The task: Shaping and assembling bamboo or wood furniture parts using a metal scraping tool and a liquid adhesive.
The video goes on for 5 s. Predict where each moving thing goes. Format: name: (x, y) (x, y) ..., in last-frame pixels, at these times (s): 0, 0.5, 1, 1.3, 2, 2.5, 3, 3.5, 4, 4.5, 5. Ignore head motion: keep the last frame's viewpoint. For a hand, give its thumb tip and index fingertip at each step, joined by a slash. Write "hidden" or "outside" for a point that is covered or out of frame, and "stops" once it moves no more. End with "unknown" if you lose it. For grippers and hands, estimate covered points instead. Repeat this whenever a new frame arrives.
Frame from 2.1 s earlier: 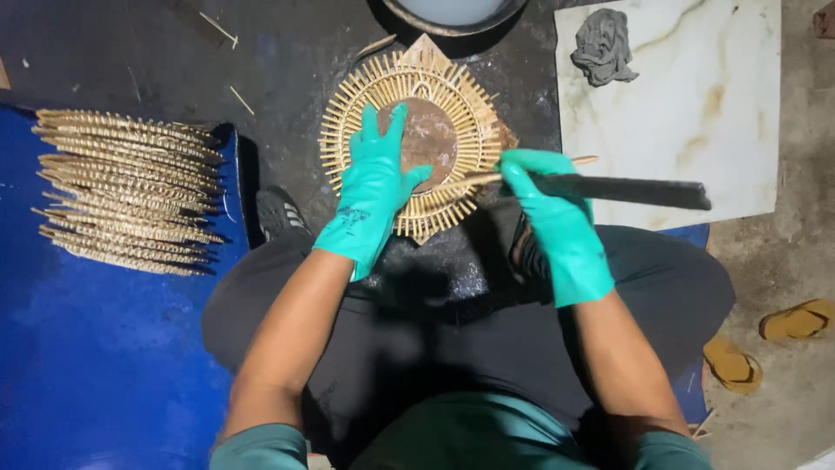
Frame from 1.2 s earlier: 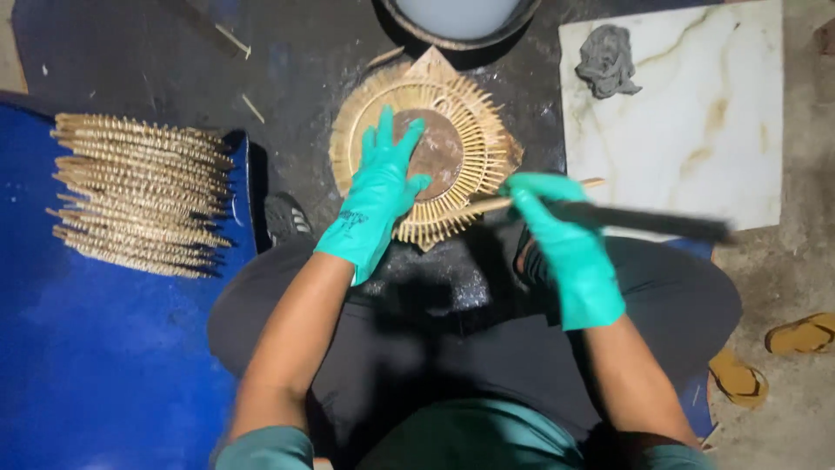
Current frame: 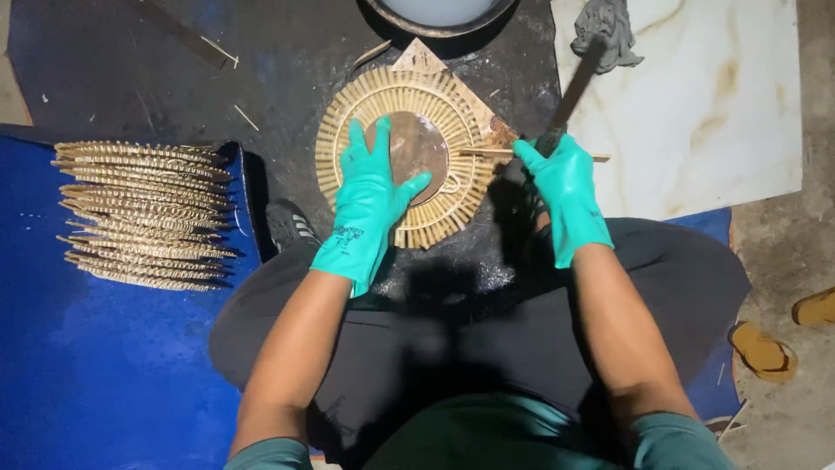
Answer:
long dark metal scraping tool: (556, 128) (541, 126) (533, 133) (543, 233) (517, 251) (601, 117) (536, 124) (510, 275) (587, 163) (543, 112) (550, 111)
flat bamboo stick: (528, 154) (518, 161) (517, 158) (514, 212) (499, 245) (539, 139) (519, 149) (490, 253) (530, 195) (514, 147) (529, 138)
left hand: (423, 187)/(386, 121) (421, 186)/(386, 116) (420, 194)/(400, 125) (425, 190)/(396, 122) (423, 190)/(394, 121) (422, 190)/(401, 130) (424, 195)/(398, 129) (425, 183)/(385, 124) (416, 196)/(402, 131) (422, 192)/(397, 127) (415, 196)/(410, 135)
right hand: (517, 147)/(534, 151) (507, 154)/(534, 149) (505, 151)/(536, 146) (525, 195)/(536, 168) (504, 227)/(499, 207) (545, 150)/(560, 130) (507, 150)/(526, 138) (504, 249)/(498, 229) (545, 187)/(582, 137) (502, 145)/(527, 132) (513, 139)/(535, 129)

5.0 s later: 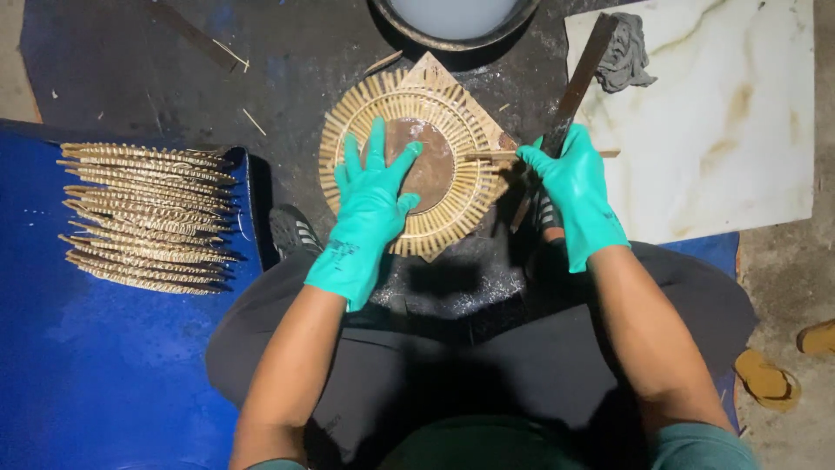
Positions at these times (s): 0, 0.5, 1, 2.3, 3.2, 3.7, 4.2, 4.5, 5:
round bamboo sunburst frame: (411, 162) (405, 156) (404, 157) (404, 177) (414, 178) (420, 178) (422, 168) (418, 168) (413, 174)
long dark metal scraping tool: (560, 128) (537, 132) (532, 137) (586, 280) (596, 264) (631, 160) (556, 140) (564, 193) (543, 289)
flat bamboo stick: (538, 154) (523, 159) (522, 160) (492, 239) (507, 224) (550, 163) (534, 157) (522, 223) (513, 272)
left hand: (420, 208)/(418, 147) (426, 193)/(394, 129) (424, 194)/(394, 130) (425, 203)/(424, 142) (423, 207)/(423, 145) (425, 211)/(426, 150) (430, 211)/(421, 147) (429, 208)/(417, 145) (429, 212)/(413, 143)
right hand: (522, 154)/(544, 145) (507, 157)/(537, 142) (506, 158)/(536, 144) (505, 241)/(494, 238) (516, 226)/(506, 213) (562, 161)/(570, 143) (522, 156)/(533, 154) (539, 189)/(549, 176) (520, 237)/(508, 231)

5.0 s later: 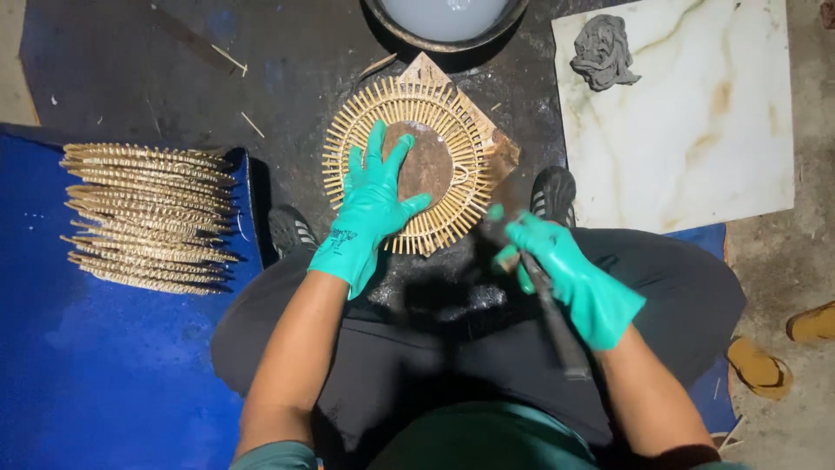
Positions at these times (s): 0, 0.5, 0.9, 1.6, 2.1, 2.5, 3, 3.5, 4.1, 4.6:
long dark metal scraping tool: (538, 277) (582, 115) (548, 119) (556, 149) (677, 111) (502, 125) (543, 156) (534, 152) (532, 161) (534, 150)
flat bamboo stick: (509, 261) (549, 143) (527, 147) (526, 169) (484, 136) (466, 175) (505, 145) (493, 155) (502, 145) (497, 157)
left hand: (426, 206)/(409, 140) (423, 201)/(408, 143) (431, 203)/(405, 138) (456, 220)/(445, 147) (446, 173)/(431, 179) (436, 190)/(424, 192) (422, 195)/(376, 136) (421, 187)/(391, 125) (414, 193)/(397, 133) (419, 192)/(387, 128)
right hand: (515, 226)/(502, 222) (542, 141)/(555, 125) (516, 142)/(536, 127) (525, 147)/(540, 121) (622, 88)/(657, 38) (493, 147)/(492, 110) (520, 140)/(540, 144) (508, 148)/(536, 153) (518, 141)/(542, 153) (512, 149)/(540, 159)

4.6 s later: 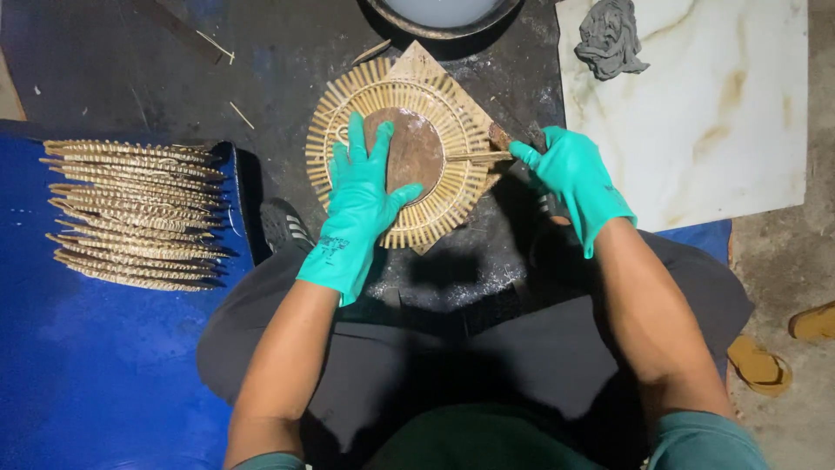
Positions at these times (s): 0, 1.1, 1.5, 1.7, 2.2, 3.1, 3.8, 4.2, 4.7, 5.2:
long dark metal scraping tool: (538, 150) (538, 141) (613, 238) (590, 271) (582, 291) (563, 133) (619, 187) (622, 182) (587, 126) (559, 134)
flat bamboo stick: (498, 157) (497, 148) (487, 197) (471, 231) (468, 257) (509, 161) (496, 188) (498, 184) (519, 144) (506, 160)
left hand: (417, 193)/(384, 126) (420, 201)/(404, 137) (424, 199)/(412, 138) (424, 201)/(412, 139) (425, 201)/(414, 137) (430, 199)/(409, 134) (425, 205)/(415, 140) (422, 209)/(417, 145) (412, 199)/(411, 145) (420, 201)/(408, 136)
right hand: (514, 149)/(544, 159) (513, 144)/(548, 145) (514, 204)/(500, 195) (493, 230)/(484, 214) (488, 242)/(478, 231) (530, 157)/(546, 161) (522, 177)/(519, 166) (527, 170)/(522, 159) (546, 139)/(555, 143) (524, 158)/(538, 165)

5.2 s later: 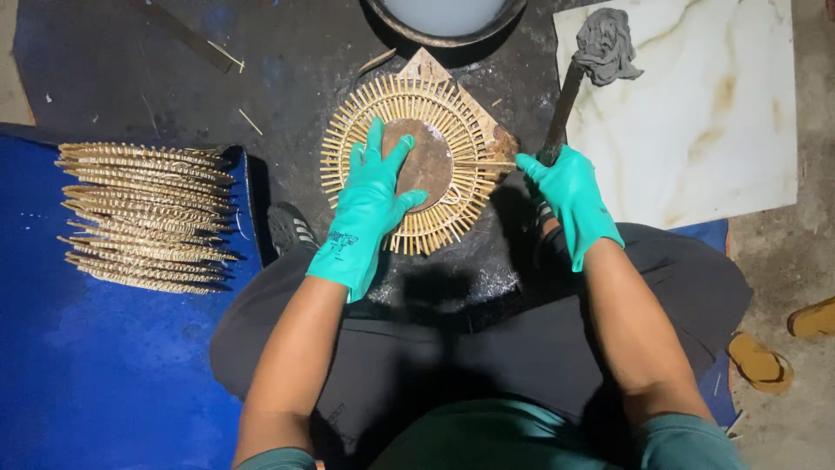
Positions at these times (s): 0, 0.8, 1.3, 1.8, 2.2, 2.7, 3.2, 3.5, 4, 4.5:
round bamboo sunburst frame: (411, 163) (405, 163) (397, 164) (413, 179) (411, 169) (421, 171) (524, 170) (499, 166) (371, 199) (361, 200)
long dark metal scraping tool: (555, 137) (553, 171) (517, 305) (522, 191) (513, 214) (485, 165) (526, 253) (527, 247) (572, 185) (527, 265)
flat bamboo stick: (504, 163) (509, 169) (485, 263) (523, 135) hidden hidden hidden hidden (454, 179) (454, 179)
left hand: (421, 204)/(409, 141) (423, 201)/(403, 136) (429, 194)/(389, 135) (381, 181)/(344, 142) (339, 176)/(320, 175) (355, 177)/(360, 178) (504, 185)/(495, 142) (473, 166)/(464, 129) (376, 186)/(370, 168) (397, 212)/(369, 141)
right hand: (521, 161)/(535, 167) (529, 167)/(539, 157) (501, 249)/(483, 244) (534, 155)/(518, 160) (522, 155)/(519, 158) (465, 144)/(468, 149) (505, 119)/(478, 109) (553, 116)/(523, 102) (587, 133)/(566, 110) (517, 211)/(507, 196)

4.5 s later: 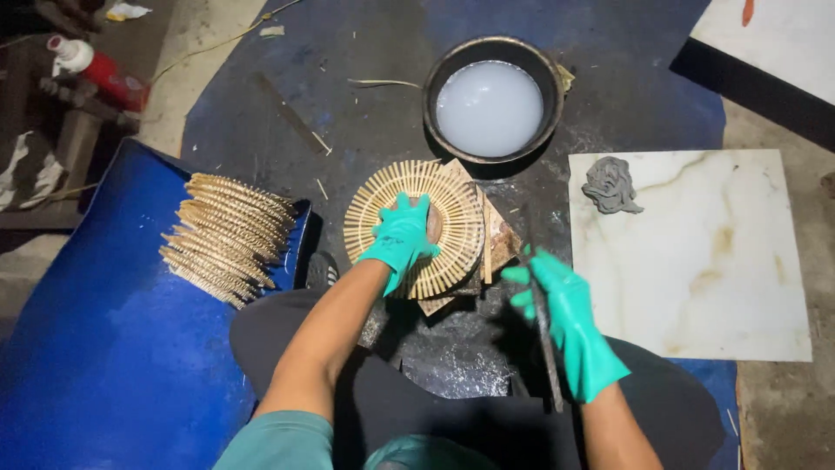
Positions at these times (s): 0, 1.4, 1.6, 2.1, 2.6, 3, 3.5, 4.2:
round bamboo sunburst frame: (414, 228) (418, 214) (417, 212) (414, 211) (418, 213) (418, 212) (420, 209) (426, 210)
long dark metal scraping tool: (541, 313) (505, 304) (506, 316) (502, 314) (502, 308) (505, 310) (506, 300) (512, 303)
left hand: (436, 255)/(426, 197) (443, 237)/(439, 180) (443, 234)/(436, 179) (443, 232)/(437, 178) (442, 237)/(442, 180) (446, 232)/(444, 184) (445, 234)/(433, 176) (451, 232)/(441, 180)
right hand: (537, 261)/(530, 253) (506, 269)/(498, 261) (506, 277)/(499, 268) (500, 278)/(494, 269) (501, 272)/(494, 263) (501, 270)/(496, 261) (505, 267)/(499, 261) (507, 267)/(501, 260)

